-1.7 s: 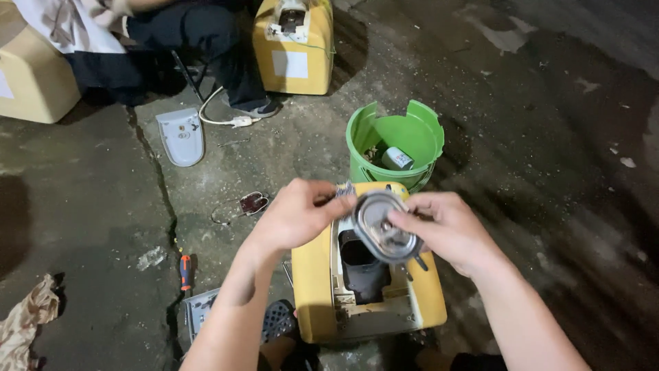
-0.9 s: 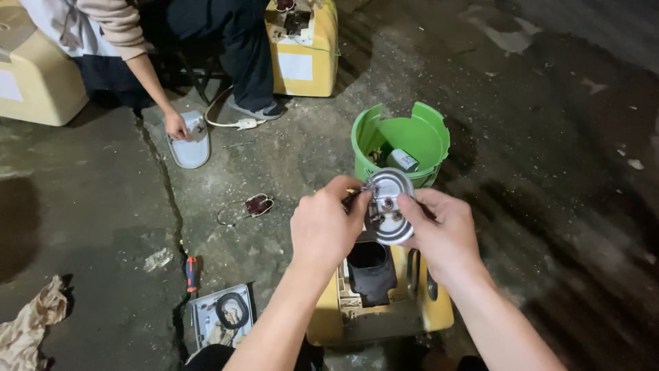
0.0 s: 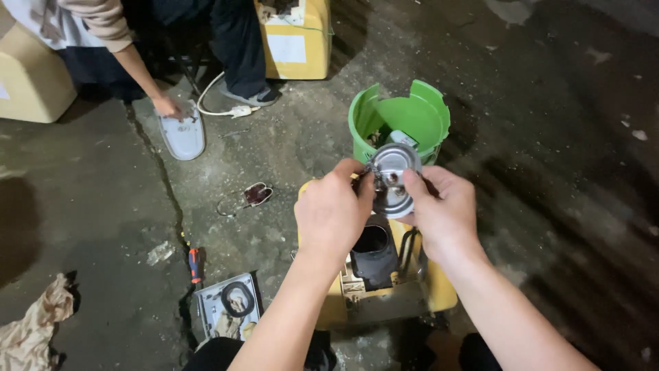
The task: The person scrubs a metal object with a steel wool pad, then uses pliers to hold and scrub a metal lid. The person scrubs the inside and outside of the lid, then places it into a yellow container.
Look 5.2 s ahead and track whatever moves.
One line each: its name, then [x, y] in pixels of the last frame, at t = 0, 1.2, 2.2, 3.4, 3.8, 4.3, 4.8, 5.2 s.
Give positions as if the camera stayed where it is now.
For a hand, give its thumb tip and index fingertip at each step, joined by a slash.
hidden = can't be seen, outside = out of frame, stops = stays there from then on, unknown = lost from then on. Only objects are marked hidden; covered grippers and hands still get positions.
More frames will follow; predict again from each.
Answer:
metal heating element with oval flange: [396, 192] [440, 165] [419, 181] [322, 193] [322, 189] [395, 208] [363, 201] [352, 202]
steel wool pad: [364, 176] [313, 199] [330, 208] [327, 213] [328, 209] [346, 206] [343, 201] [344, 211]
left hand: [366, 182]/[361, 178] [315, 204]/[307, 202] [334, 214]/[327, 210] [343, 213]/[336, 217] [340, 213]/[331, 217] [347, 221]/[345, 201] [351, 213]/[339, 196] [337, 205]/[342, 208]
right hand: [410, 170]/[407, 174] [461, 153]/[456, 152] [426, 182]/[433, 165] [385, 279]/[360, 263] [367, 280]/[355, 271] [397, 229]/[419, 186] [375, 247]/[404, 244] [361, 254]/[388, 253]

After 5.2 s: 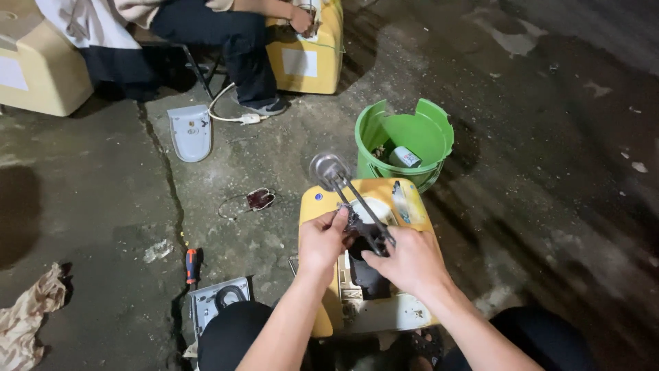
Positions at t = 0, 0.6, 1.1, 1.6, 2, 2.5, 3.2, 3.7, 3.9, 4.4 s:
metal heating element with oval flange: [358, 209] [357, 219] [353, 221] [373, 230] [369, 230] [362, 240] [361, 235] [366, 225] stops
steel wool pad: [349, 217] [354, 233] [335, 211] [332, 221] [335, 232] [328, 232] [332, 239] [334, 233] [339, 240] [346, 248]
left hand: [343, 211]/[347, 214] [345, 226]/[353, 232] [327, 206]/[334, 216] [332, 227]/[325, 219] [321, 236]/[330, 234] [318, 223]/[318, 224] [321, 244]/[327, 248] [323, 235]/[326, 239] [327, 245]/[329, 250] [334, 261]/[336, 262]
right hand: [364, 258]/[390, 259] [376, 261]/[378, 260] [373, 277]/[386, 279] [372, 244]/[399, 249] [364, 238]/[395, 240] [366, 254]/[390, 251] [367, 246]/[383, 243] [360, 227]/[376, 230] stops

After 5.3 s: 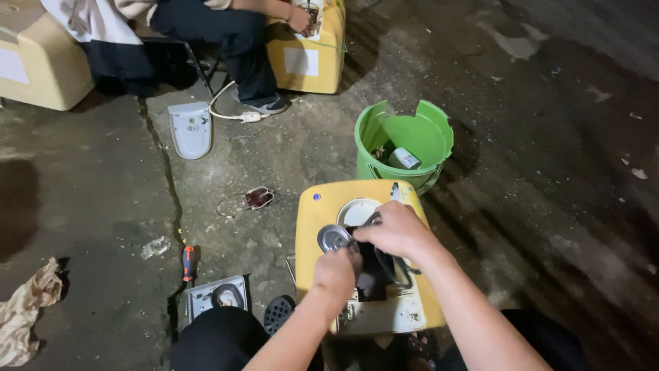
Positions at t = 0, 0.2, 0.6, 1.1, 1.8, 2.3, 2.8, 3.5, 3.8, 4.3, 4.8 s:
metal heating element with oval flange: [364, 229] [361, 236] [354, 240] [355, 249] [353, 239] [350, 239] [353, 236] [356, 228] [361, 221] stops
left hand: [343, 266]/[348, 269] [314, 255]/[315, 252] [329, 244]/[336, 237] [308, 241]/[308, 244] [311, 245]/[316, 249] [318, 253]/[318, 258] [305, 240]/[308, 243] [326, 249]/[328, 255] [337, 250]/[338, 254] [354, 258]/[353, 263] [314, 245]/[312, 255]
right hand: [357, 237]/[373, 240] [363, 247]/[381, 246] [385, 257]/[377, 257] [376, 252]/[370, 254] [371, 242]/[367, 237] [366, 240]/[365, 234] [367, 234]/[368, 228] [376, 225]/[370, 217] [382, 217]/[377, 209] [379, 211]/[371, 189] [380, 208]/[371, 195]

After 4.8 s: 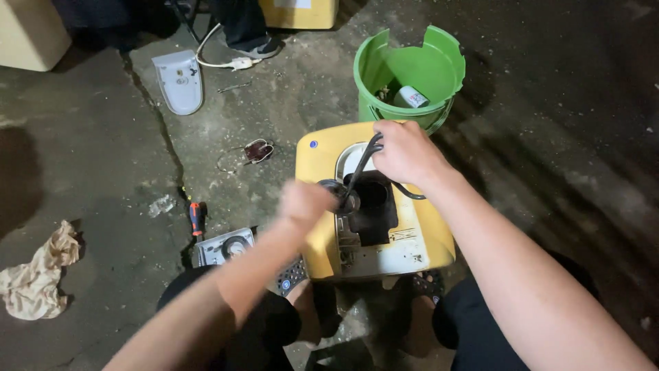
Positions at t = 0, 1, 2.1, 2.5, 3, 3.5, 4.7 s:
metal heating element with oval flange: [360, 167] [362, 161] [367, 164] [383, 134] [413, 129] [415, 149] [395, 122]
steel wool pad: hidden hidden [312, 175] [311, 124] [341, 109] [349, 110] [344, 140]
left hand: [315, 199]/[314, 209] [301, 177]/[299, 185] [309, 176]/[311, 174] [315, 140]/[309, 128] [339, 126]/[332, 108] [348, 137]/[346, 103] [350, 156]/[338, 140]
right hand: [382, 154]/[372, 141] [382, 153]/[372, 139] [390, 156]/[389, 153] [407, 142]/[418, 139] [441, 165]/[463, 172] [446, 196]/[460, 188] [379, 177]/[394, 167]

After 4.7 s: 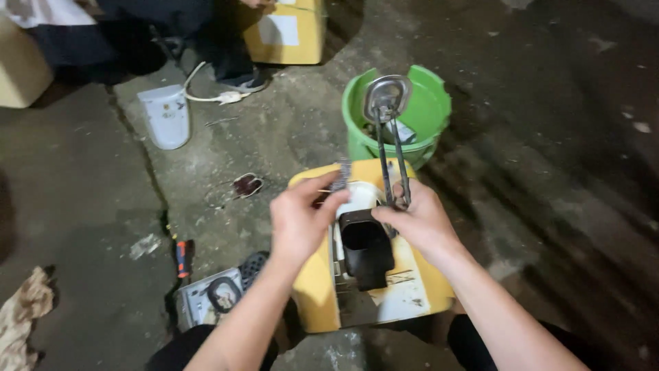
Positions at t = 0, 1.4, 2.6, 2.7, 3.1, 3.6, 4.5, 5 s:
metal heating element with oval flange: [392, 158] [375, 185] [370, 191] [370, 190] [373, 182] [369, 174] [385, 172] [365, 174]
steel wool pad: [341, 177] [358, 165] [356, 161] [355, 158] [357, 151] [340, 139] [352, 167] [341, 149]
left hand: [347, 194]/[334, 176] [360, 182]/[362, 179] [361, 180]/[354, 167] [359, 177]/[350, 164] [363, 168]/[347, 145] [340, 152]/[332, 129] [350, 178]/[352, 169] [349, 155]/[343, 160]
right hand: [376, 213]/[391, 204] [378, 244]/[385, 234] [386, 242]/[392, 232] [385, 239]/[392, 226] [390, 224]/[396, 211] [388, 222]/[395, 208] [381, 221]/[394, 214] [360, 227]/[374, 219]

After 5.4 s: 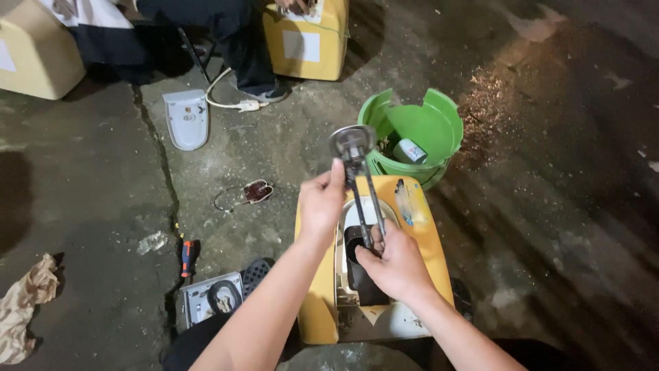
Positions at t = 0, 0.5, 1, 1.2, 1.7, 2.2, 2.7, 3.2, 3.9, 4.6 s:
metal heating element with oval flange: [366, 201] [361, 209] [362, 211] [363, 207] [371, 212] [375, 212] [372, 195] [366, 194] [360, 200] [363, 204]
steel wool pad: [345, 170] [342, 173] [347, 180] [342, 175] [354, 177] [356, 174] [344, 166] [339, 164] [329, 169] [334, 171]
left hand: [339, 163]/[351, 191] [340, 175]/[347, 193] [345, 176]/[352, 192] [336, 170]/[347, 182] [348, 177]/[355, 188] [350, 182]/[360, 177] [346, 169]/[348, 186] [341, 162]/[349, 168] [327, 155]/[332, 179] [333, 177]/[340, 183]
right hand: [362, 252]/[376, 250] [362, 260]/[371, 254] [352, 266]/[361, 262] [355, 262]/[373, 253] [377, 260]/[393, 242] [400, 278]/[399, 255] [388, 217]/[397, 205] [390, 207]/[389, 235] [377, 220]/[383, 256] [380, 233]/[383, 229]

